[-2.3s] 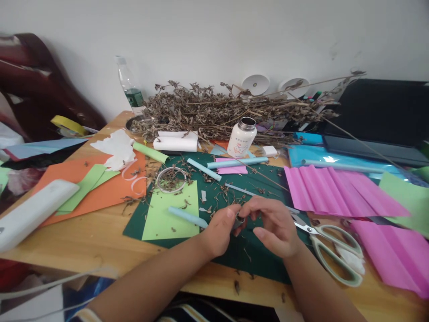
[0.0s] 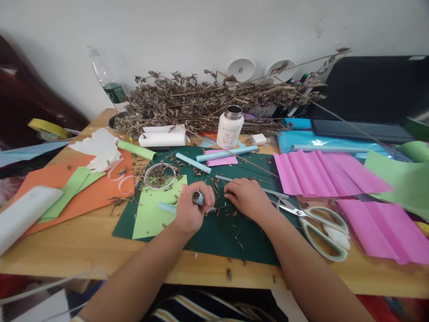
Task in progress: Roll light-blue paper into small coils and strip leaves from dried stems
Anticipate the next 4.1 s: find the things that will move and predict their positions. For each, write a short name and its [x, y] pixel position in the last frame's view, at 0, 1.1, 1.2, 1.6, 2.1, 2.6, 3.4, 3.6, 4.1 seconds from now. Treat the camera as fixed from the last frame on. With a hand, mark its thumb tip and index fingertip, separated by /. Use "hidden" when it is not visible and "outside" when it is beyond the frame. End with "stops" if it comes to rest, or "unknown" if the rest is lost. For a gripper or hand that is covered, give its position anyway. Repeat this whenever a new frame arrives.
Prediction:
light-blue paper tube stuffed with dried leaves: [198, 198] [212, 193] [213, 194] [198, 181] [214, 196] [209, 188] [229, 215] [228, 215] [225, 214]
small dried leaf sprig: [228, 199] [232, 200] [232, 201] [236, 191] [234, 192] [242, 183] [228, 211] [226, 212] hidden
left hand: [185, 182]/[208, 206] [230, 196]/[228, 189] [229, 196]/[229, 192] [209, 180]/[210, 175] [225, 196]/[223, 200] [219, 188]/[219, 182] [246, 218]/[242, 219] [243, 218]/[242, 219] [243, 223]/[241, 221]
right hand: [228, 194]/[228, 195] [234, 198]/[234, 197] [234, 198]/[233, 197] [242, 185]/[242, 185] [235, 187]/[235, 187] [245, 179]/[246, 178] [232, 207]/[231, 208] [229, 209]/[227, 210] [235, 223]/[224, 215]

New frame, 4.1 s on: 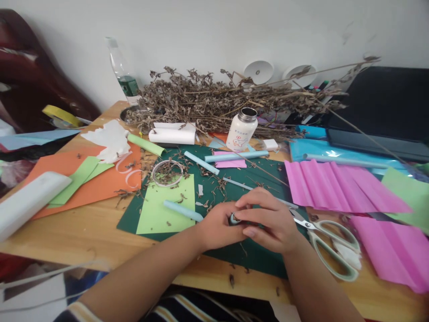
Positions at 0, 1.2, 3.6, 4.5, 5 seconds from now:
light-blue paper tube stuffed with dried leaves: [234, 219] [231, 223] hidden [240, 236] hidden
long translucent glue stick: [251, 189] [258, 190] hidden [374, 244] [343, 245]
left hand: [253, 230]/[250, 227] [230, 217]/[240, 214] unknown
right hand: [247, 230]/[235, 220] [285, 194]/[271, 191] [320, 249]/[286, 257] [365, 261]/[316, 274] [308, 255]/[282, 269]

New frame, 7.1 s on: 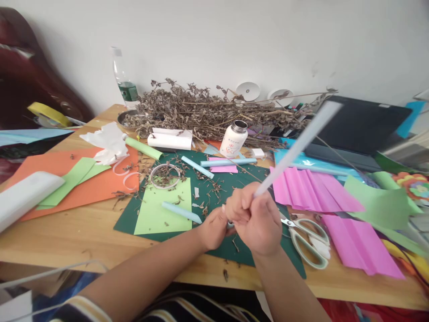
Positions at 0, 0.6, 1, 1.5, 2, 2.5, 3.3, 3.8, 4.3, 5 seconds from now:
light-blue paper tube stuffed with dried leaves: hidden hidden [207, 198] [206, 198] [207, 195] [215, 186] [216, 189] stops
long translucent glue stick: [285, 162] [380, 247] [256, 181] [224, 191] [240, 199] stops
right hand: [270, 195]/[253, 210] [370, 249]/[341, 241] [267, 192]/[262, 194] [228, 188]/[224, 182] [219, 210]/[217, 184] [226, 217]/[216, 195] [227, 208]/[215, 196] [231, 213]/[217, 199] [230, 209]/[218, 199] [220, 213]/[212, 202]

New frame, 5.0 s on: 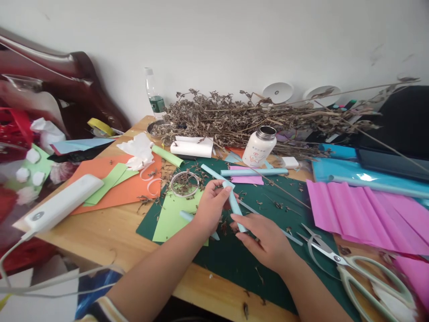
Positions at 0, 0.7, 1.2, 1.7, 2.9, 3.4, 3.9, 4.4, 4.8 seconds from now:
light-blue paper tube stuffed with dried leaves: [235, 206] [233, 208] [232, 207] [255, 236] [196, 199] [277, 237] [395, 279] [397, 317] [392, 314]
long translucent glue stick: [268, 221] [268, 221] [268, 221] [268, 221] [274, 194] [352, 214] [330, 236] stops
left hand: [231, 187]/[226, 186] [231, 187]/[226, 185] [230, 186]/[226, 176] [250, 237]/[254, 234] [193, 203]/[197, 198] [285, 233]/[274, 219] outside/[334, 288] [238, 234]/[249, 210] [318, 279]/[318, 234]
right hand: [240, 233]/[231, 219] [239, 238]/[227, 224] [246, 239]/[230, 217] [282, 201]/[276, 212] [285, 198]/[280, 195] [376, 215]/[364, 206] [376, 278]/[367, 254] [380, 308]/[380, 284] [377, 307]/[370, 283]

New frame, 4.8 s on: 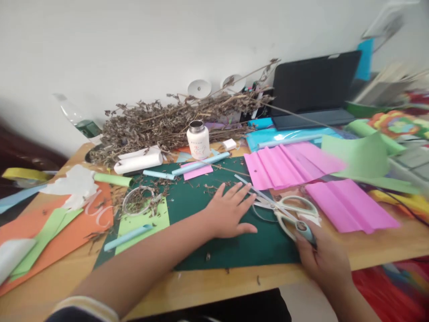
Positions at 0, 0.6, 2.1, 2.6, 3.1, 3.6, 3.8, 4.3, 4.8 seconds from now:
light-blue paper tube stuffed with dried leaves: [305, 232] [303, 231] hidden hidden [292, 240] [194, 201] [196, 204] [195, 203] [198, 201]
short light-blue paper tube: [159, 174] [130, 174] hidden [113, 177] stops
left hand: [257, 232]/[254, 197] [170, 186]/[171, 173] [138, 174]/[142, 167] [152, 177]/[155, 176] [173, 186]/[176, 189] [181, 202]/[186, 202] [180, 200]/[185, 200] [187, 211]/[192, 199] [197, 207]/[198, 202]

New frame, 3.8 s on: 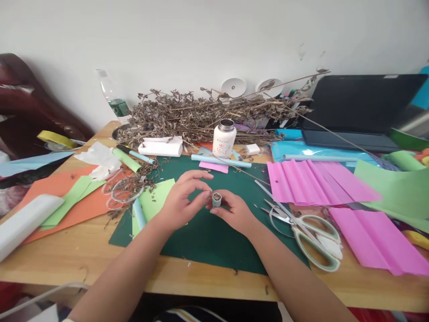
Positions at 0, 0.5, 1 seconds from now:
left hand: [206, 193]/[210, 194] [209, 204]/[215, 195] [218, 203]/[219, 199]

